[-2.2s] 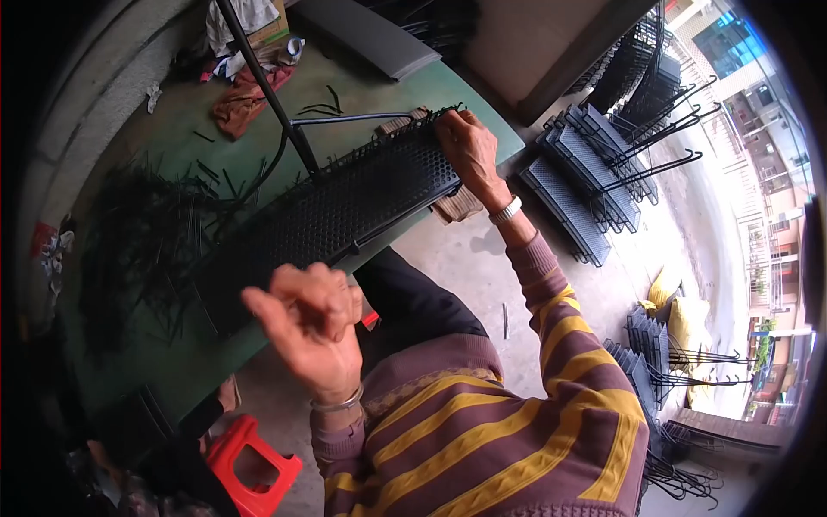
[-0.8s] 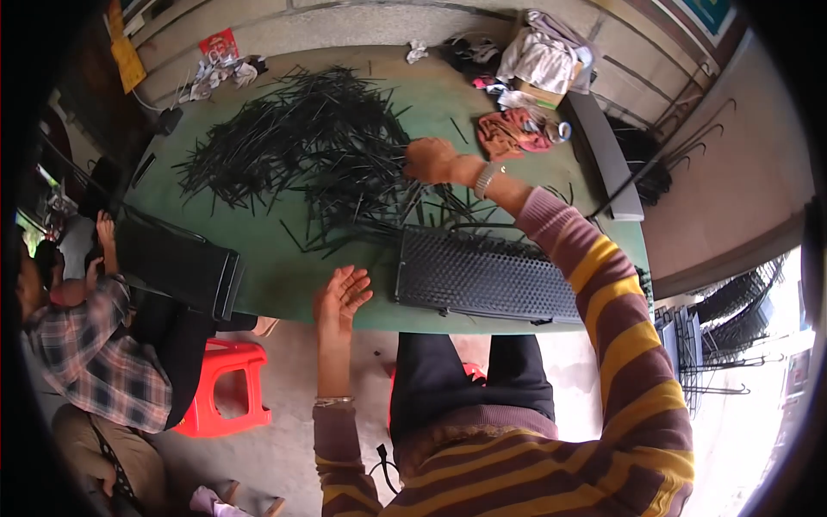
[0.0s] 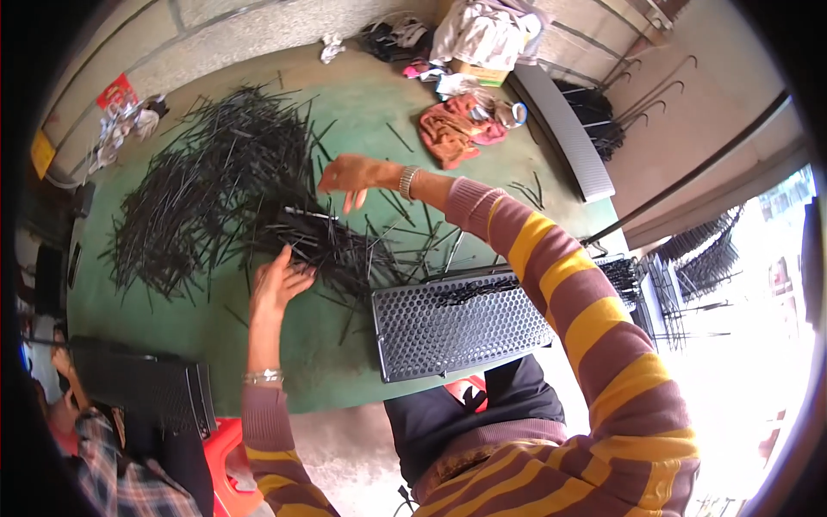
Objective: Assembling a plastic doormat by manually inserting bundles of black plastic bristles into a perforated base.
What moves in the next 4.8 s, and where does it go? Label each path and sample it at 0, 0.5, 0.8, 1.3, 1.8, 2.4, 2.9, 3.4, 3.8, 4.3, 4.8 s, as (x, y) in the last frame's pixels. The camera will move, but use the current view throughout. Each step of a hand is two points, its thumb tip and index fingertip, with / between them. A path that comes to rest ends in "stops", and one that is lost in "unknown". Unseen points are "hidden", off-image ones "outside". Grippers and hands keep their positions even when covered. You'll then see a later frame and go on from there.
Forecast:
orange-red cloth rag: (452, 131) (442, 153) (354, 128) (449, 135) (462, 159) stops
bundle of black plastic bristles: hidden hidden hidden hidden (315, 235) (314, 224) (305, 218) (326, 217) (313, 210) (306, 216) (286, 229)
left hand: (284, 249)/(296, 259) (338, 171)/(355, 175) (339, 125)/(381, 113) (420, 171)/(434, 158) (296, 252)/(306, 263) (295, 208)/(323, 225) (291, 193)/(325, 191) (292, 197)/(309, 188) (281, 198)/(298, 188) (256, 199)/(288, 179) (242, 214)/(262, 202)
right hand: (334, 186)/(335, 181) (446, 135)/(458, 132) (377, 132)/(386, 116) (451, 106)/(465, 100) (324, 197)/(340, 198) (311, 218)/(326, 205) (315, 211)/(314, 190) (342, 249)/(310, 183) (347, 218)/(346, 173) (350, 211)/(366, 206) (385, 179)/(390, 186)

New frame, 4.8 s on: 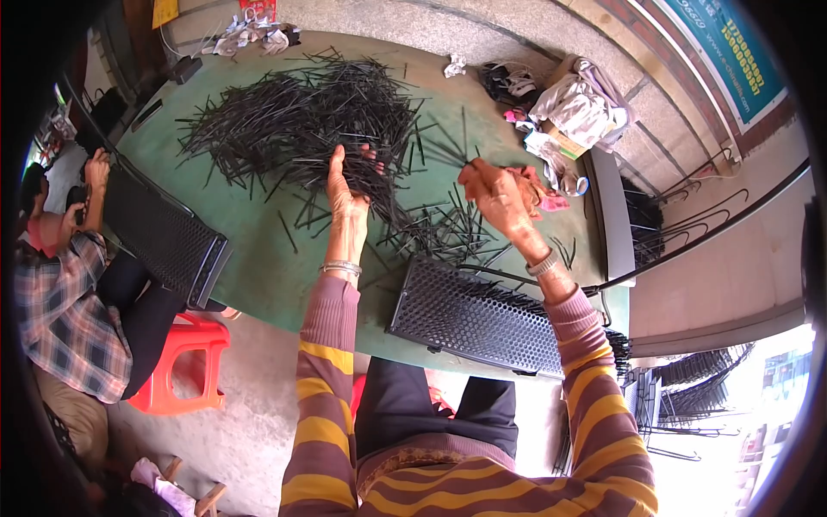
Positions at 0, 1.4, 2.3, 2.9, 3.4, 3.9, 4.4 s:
bundle of black plastic bristles: (364, 177) (370, 193) (349, 184) (370, 221) (361, 199) (362, 218) (361, 207)
left hand: (337, 146)/(356, 148) (359, 159)/(369, 163) (326, 158)/(331, 162) (367, 188)/(372, 189) (360, 204)/(368, 194) (385, 223)/(373, 216) (382, 218)/(371, 217)
right hand: (465, 172)/(464, 180) (362, 227)/(384, 170) (432, 210)/(438, 212) (377, 206)/(383, 194) (342, 203)/(360, 182) (355, 178)/(355, 186) (366, 154)/(360, 173)

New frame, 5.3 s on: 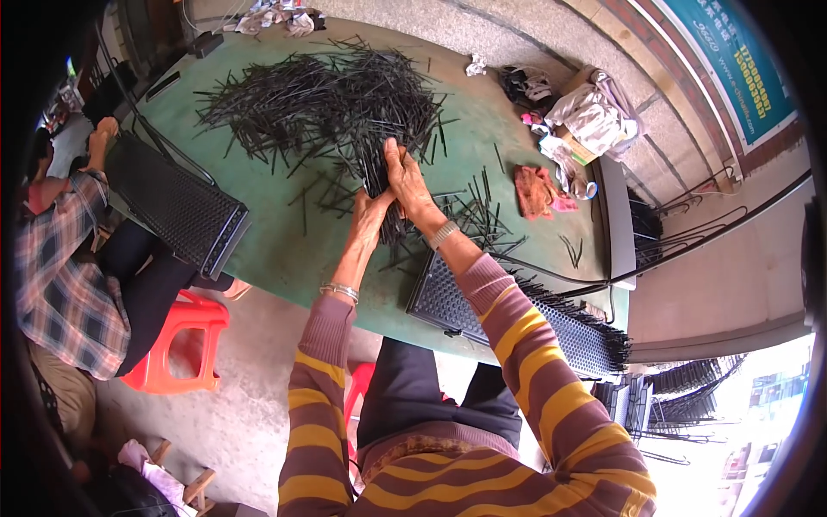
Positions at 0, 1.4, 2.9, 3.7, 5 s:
bundle of black plastic bristles: (376, 174) (364, 218) (325, 224) (453, 220) (542, 386)
left hand: (394, 176)/(393, 177) (384, 218)/(366, 201) (344, 219)/(337, 216) (459, 188)/(455, 201) (558, 392)/(554, 388)
right hand: (387, 141)/(384, 158) (357, 190)/(360, 191) (352, 192)/(353, 182) (514, 253)/(493, 234) (581, 410)/(591, 384)

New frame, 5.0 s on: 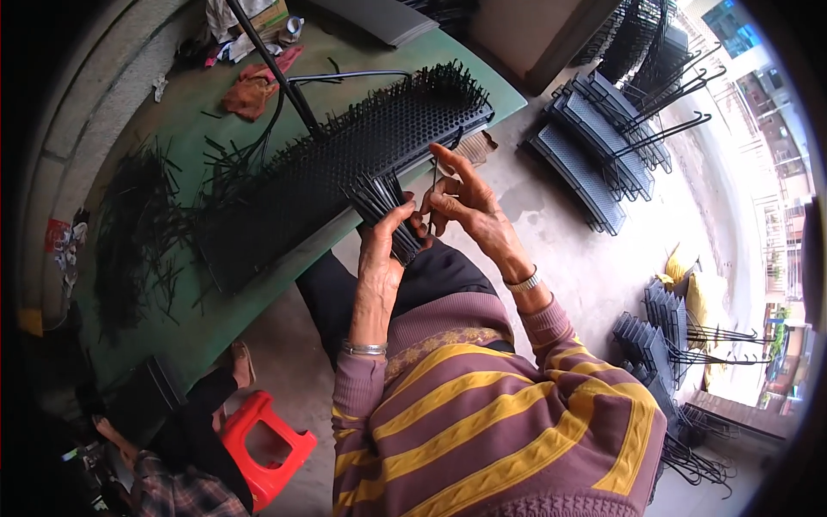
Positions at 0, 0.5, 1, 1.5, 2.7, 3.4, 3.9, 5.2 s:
bundle of black plastic bristles: (385, 215) (401, 201) (410, 198) (407, 195) (396, 188) (402, 190) stops
left hand: (407, 201)/(409, 197) (421, 194)/(423, 187) (424, 185)/(426, 178) (428, 182)/(433, 182) (415, 172)/(422, 180) stops
right hand: (436, 196)/(431, 155) (456, 119)/(462, 90) (445, 71)/(452, 57) (425, 78)/(425, 69) (416, 137)/(416, 139) (443, 74)/(441, 69) (426, 83)/(425, 80) (427, 86)/(422, 81)

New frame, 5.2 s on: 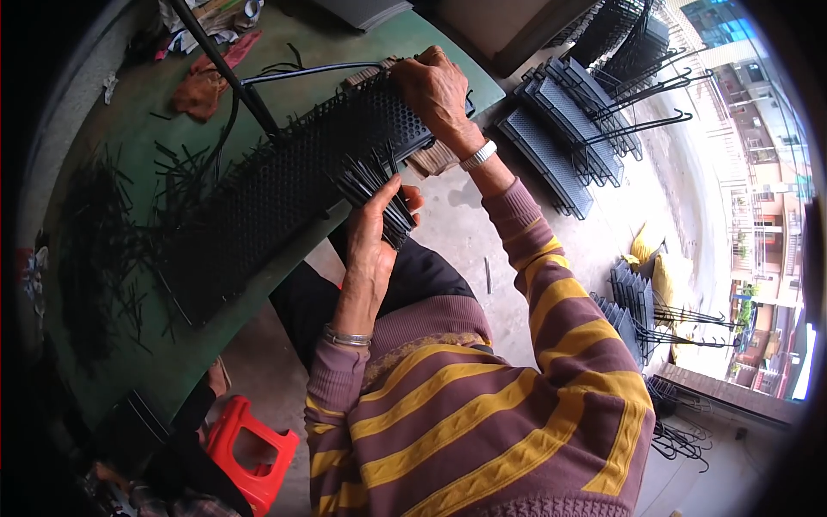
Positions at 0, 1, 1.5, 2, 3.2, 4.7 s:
right hand: (402, 78)/(397, 72) (397, 149)/(397, 153) (446, 72)/(446, 67) (434, 73)/(437, 72) (406, 150)/(399, 149) (455, 76)/(447, 69)

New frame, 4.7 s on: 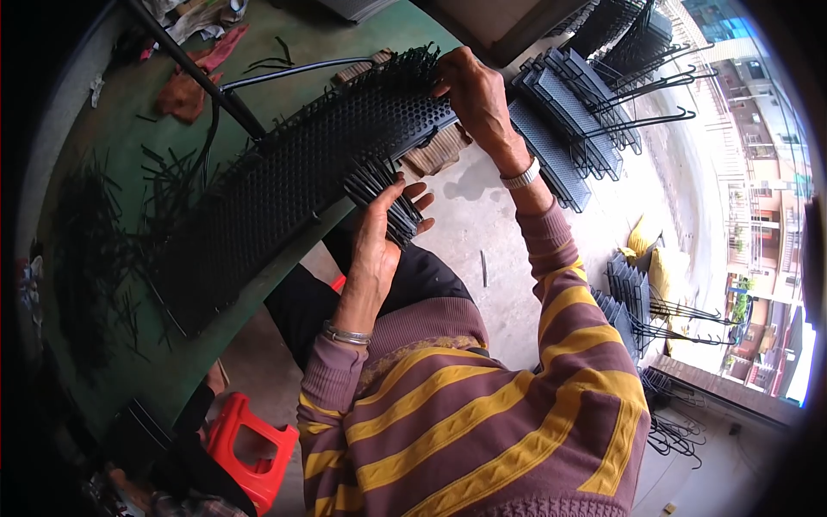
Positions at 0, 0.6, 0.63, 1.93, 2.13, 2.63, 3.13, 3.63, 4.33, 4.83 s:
left hand: (399, 182)/(403, 177) (406, 184)/(404, 181) (408, 184)/(406, 181) (406, 180)/(409, 183) (412, 180)/(415, 187) (413, 180)/(414, 180) (417, 186)/(418, 191) (404, 178)/(404, 180) (407, 177)/(412, 183) (420, 187)/(419, 186)
right hand: (452, 72)/(445, 64) (428, 73)/(423, 67) (428, 73)/(423, 67) (460, 75)/(462, 73) (457, 77)/(457, 74) (432, 78)/(435, 75) (434, 98)/(437, 89) (443, 131)/(443, 130) (441, 81)/(444, 78) (419, 160)/(416, 158)

